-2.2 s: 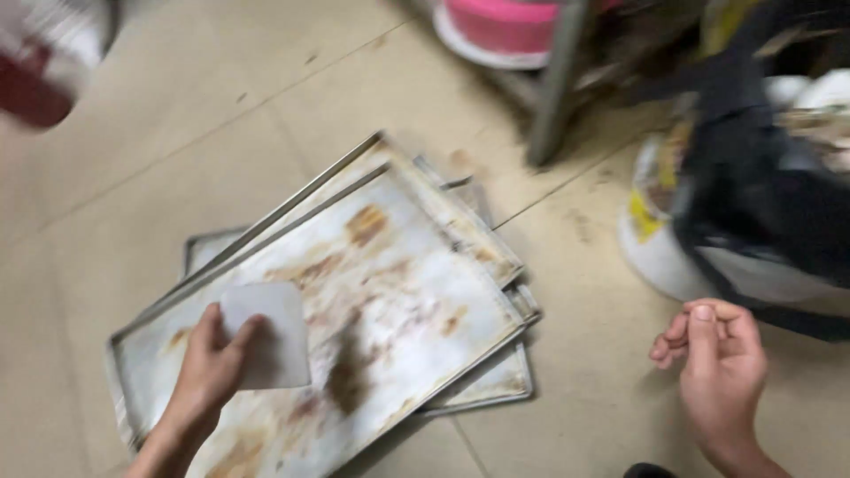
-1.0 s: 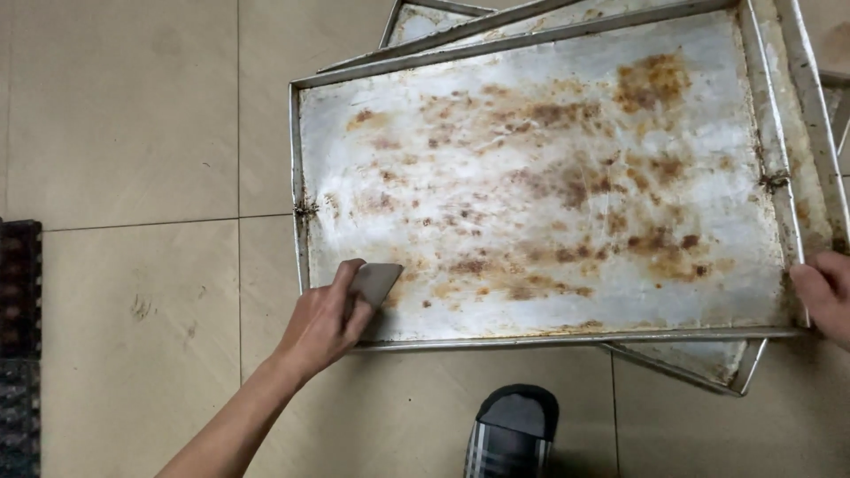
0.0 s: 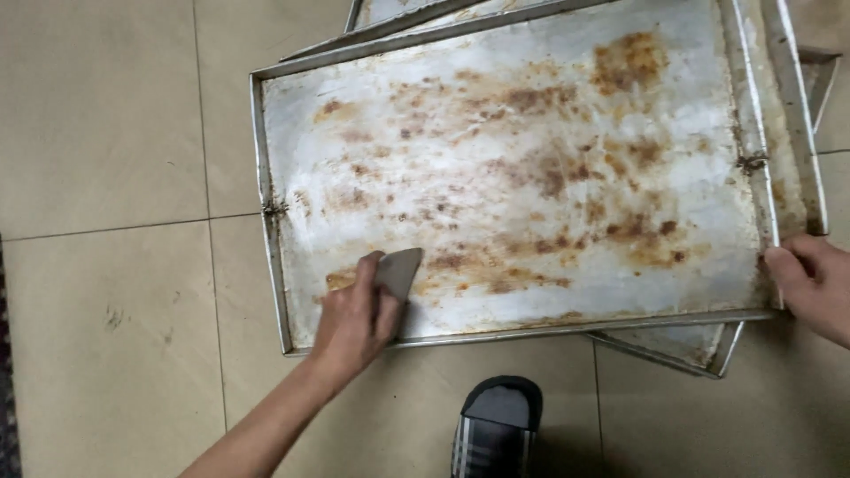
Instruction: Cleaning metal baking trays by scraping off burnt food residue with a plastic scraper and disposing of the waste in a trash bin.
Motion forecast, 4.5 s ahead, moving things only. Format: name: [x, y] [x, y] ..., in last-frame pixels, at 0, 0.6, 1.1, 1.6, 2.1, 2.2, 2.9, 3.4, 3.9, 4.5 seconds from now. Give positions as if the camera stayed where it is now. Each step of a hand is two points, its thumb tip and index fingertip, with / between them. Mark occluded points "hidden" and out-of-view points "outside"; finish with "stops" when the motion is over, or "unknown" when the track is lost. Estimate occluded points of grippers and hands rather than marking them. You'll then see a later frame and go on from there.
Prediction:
white plastic scraper: [396, 281] [614, 245] [729, 233] [726, 251] outside hidden outside [367, 201] [296, 108] [391, 88]
metal baking tray with orange-brown stains: [505, 183] [574, 172] [669, 165] [713, 198] hidden hidden hidden [736, 343] [558, 207] [576, 182]
left hand: [388, 294]/[388, 261] [604, 266]/[608, 226] [719, 259]/[717, 216] [726, 246]/[693, 206] outside unknown
right hand: [773, 249]/[776, 271] [755, 245]/[766, 275] [759, 243]/[761, 265] [790, 243]/[749, 268] [813, 285]/[773, 325] [824, 289]/[789, 330] [816, 279]/[830, 257] [765, 278]/[763, 282] [754, 211]/[758, 224] [766, 241]/[760, 250]

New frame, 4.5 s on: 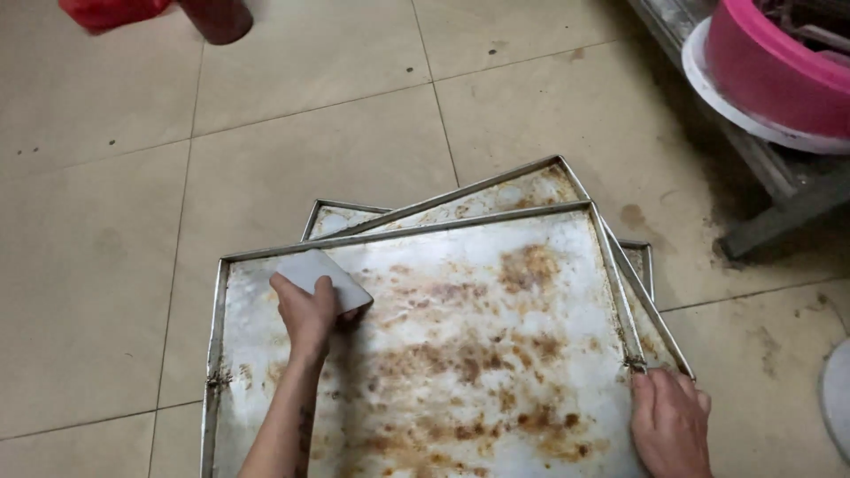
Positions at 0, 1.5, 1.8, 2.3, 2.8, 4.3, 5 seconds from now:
white plastic scraper: [324, 283] [446, 266] [367, 234] [632, 287] [652, 275] [651, 303] [651, 322]
metal baking tray with orange-brown stains: [425, 365] [552, 357] [544, 337] [575, 325] [593, 317] [642, 334] [575, 308]
left hand: [322, 281]/[299, 281] [439, 250]/[418, 247] [364, 221]/[337, 224] [627, 279]/[607, 263] [658, 272]/[644, 243] [642, 305]/[645, 271] [638, 309]/[666, 297]
right hand: [639, 384]/[640, 392] [657, 421]/[663, 429] [638, 432]/[657, 431] [630, 432]/[654, 433] [624, 427]/[641, 434] [637, 430]/[651, 440] [640, 434]/[657, 442]

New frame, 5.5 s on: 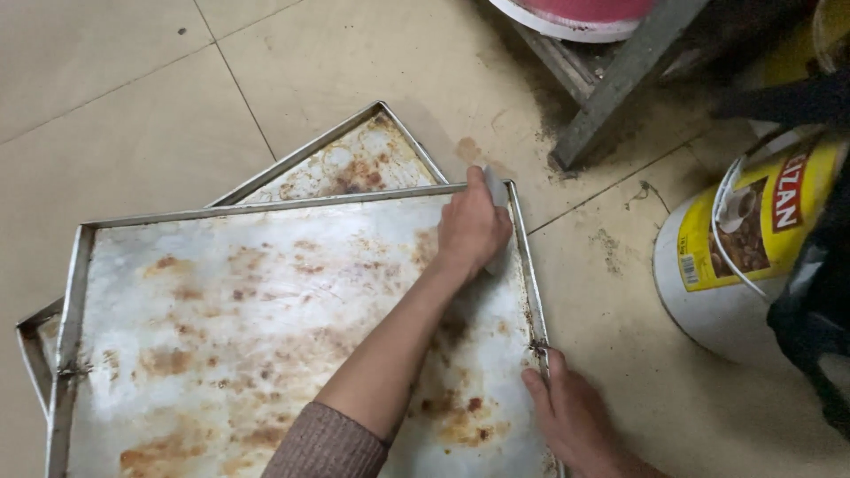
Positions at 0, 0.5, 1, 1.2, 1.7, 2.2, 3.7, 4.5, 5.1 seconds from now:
white plastic scraper: [495, 212] [511, 280] [495, 225] [490, 219] [524, 326] [517, 295] outside outside [146, 471]
metal baking tray with orange-brown stains: [303, 356] [310, 376] [330, 388] [331, 373] [330, 461] outside outside outside outside
left hand: [494, 210]/[480, 181] [499, 299]/[501, 268] [488, 212]/[474, 196] [491, 208]/[480, 189] [506, 346]/[514, 311] [505, 309]/[504, 282] outside outside [127, 467]/[142, 437]
right hand: [526, 372]/[542, 367] [520, 378]/[540, 366] [524, 376]/[538, 363] [522, 378]/[539, 372] [524, 377]/[538, 362] [546, 381]/[543, 402] [614, 404]/[588, 399] [599, 416]/[574, 418] [536, 371]/[521, 368]

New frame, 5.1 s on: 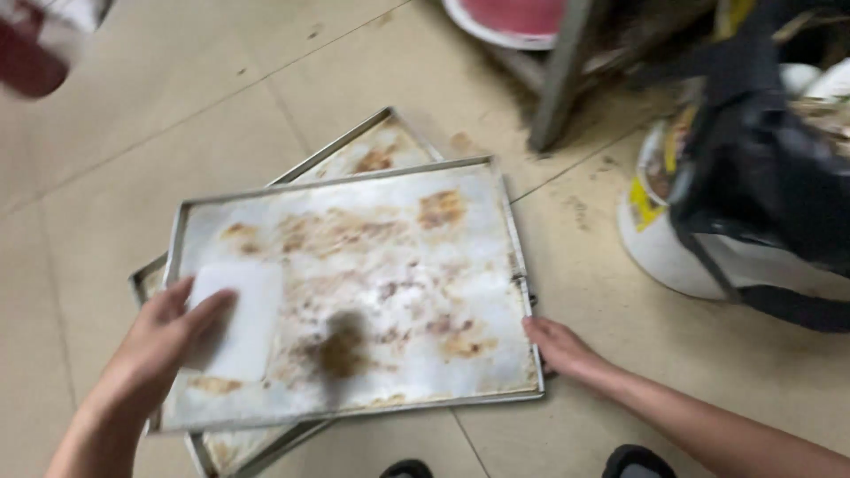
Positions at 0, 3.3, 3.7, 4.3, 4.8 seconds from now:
white plastic scraper: [234, 319] [159, 439] [181, 378] [174, 379] [127, 395]
metal baking tray with orange-brown stains: [348, 292] outside stops
metal baking tray with dark burnt spots: [372, 151] [321, 281] [337, 284] [331, 281] [355, 280]
left hand: [225, 308]/[232, 302] [133, 429]/[157, 440] [137, 387]/[164, 396] [130, 388]/[154, 385] [103, 388]/[103, 401]
right hand: [521, 319]/[513, 324] [484, 237]/[498, 226] [496, 275]/[509, 279] [491, 274]/[504, 281] [517, 276]/[528, 286]

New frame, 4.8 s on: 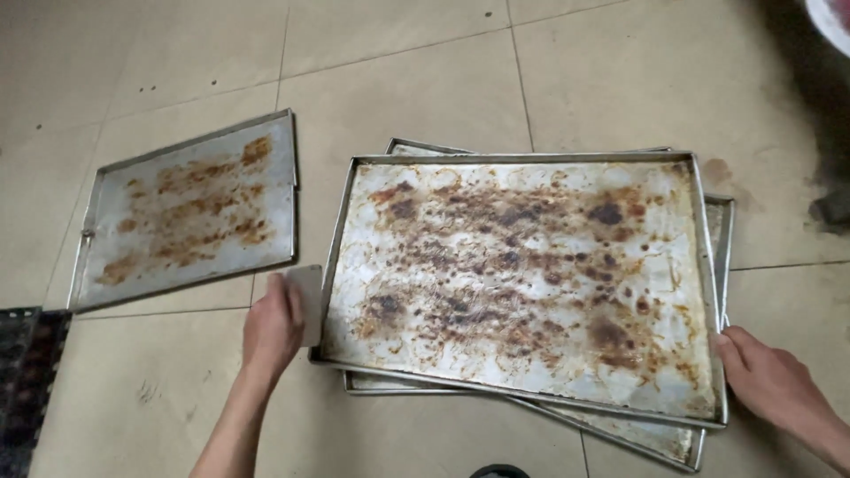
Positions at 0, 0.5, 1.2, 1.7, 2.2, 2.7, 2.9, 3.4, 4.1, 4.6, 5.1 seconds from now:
white plastic scraper: [303, 304] [318, 308] [549, 325] [325, 277] [374, 273] [515, 274] [361, 247] [359, 242] [624, 275] outside outside
metal baking tray with dark burnt spots: [515, 272] [517, 267] [520, 266] [522, 265] [516, 261] [522, 264] [529, 264] [525, 258] outside stops
left hand: [289, 290]/[284, 301] [317, 314]/[304, 300] [539, 339]/[538, 316] [325, 285]/[315, 269] [375, 262]/[366, 255] [513, 274]/[503, 255] [370, 248]/[363, 231] [365, 237]/[351, 221] [634, 257]/[613, 227] outside outside
right hand: [721, 342]/[724, 357] [716, 340]/[714, 367] [714, 339]/[712, 365] [716, 341]/[717, 370] [723, 348]/[725, 368] [714, 341]/[715, 366] [718, 340]/[716, 366] [728, 351]/[733, 374] [763, 363]/[745, 391] [797, 436]/[776, 436] [798, 433]/[777, 454]

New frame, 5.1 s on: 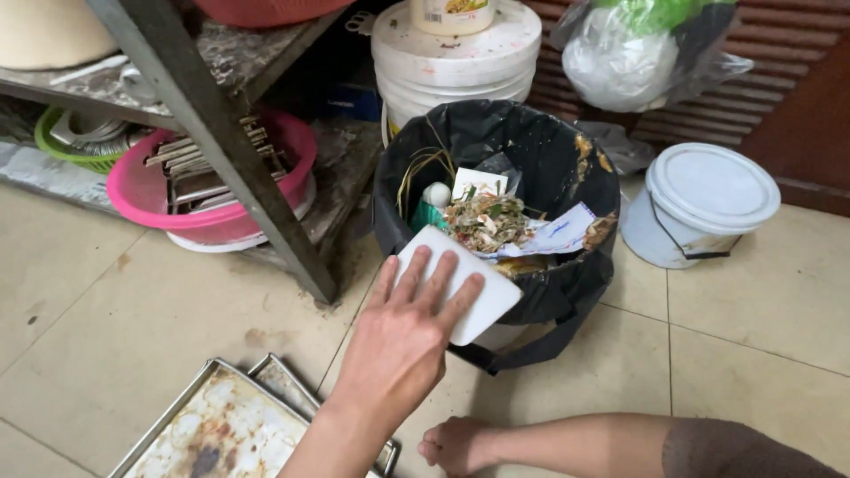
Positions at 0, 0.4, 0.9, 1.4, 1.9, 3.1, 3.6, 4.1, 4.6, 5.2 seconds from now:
white plastic scraper: [452, 284] [493, 367] [402, 244] outside outside outside outside outside [164, 461] outside
metal baking tray with dark burnt spots: [219, 438] [219, 438] [219, 438] [219, 438] outside outside outside outside outside outside
left hand: [427, 317]/[480, 274] [460, 389]/[507, 343] [383, 224]/[370, 238] outside outside outside outside outside [159, 471]/[143, 458] outside
right hand: [421, 446]/[433, 466] [414, 475]/outside outside [396, 458]/[391, 446] [361, 435]/[343, 401] [375, 422]/[361, 386] [363, 441]/[347, 394] [339, 448]/[333, 413] [348, 449]/[333, 415] [355, 451]/[333, 414]

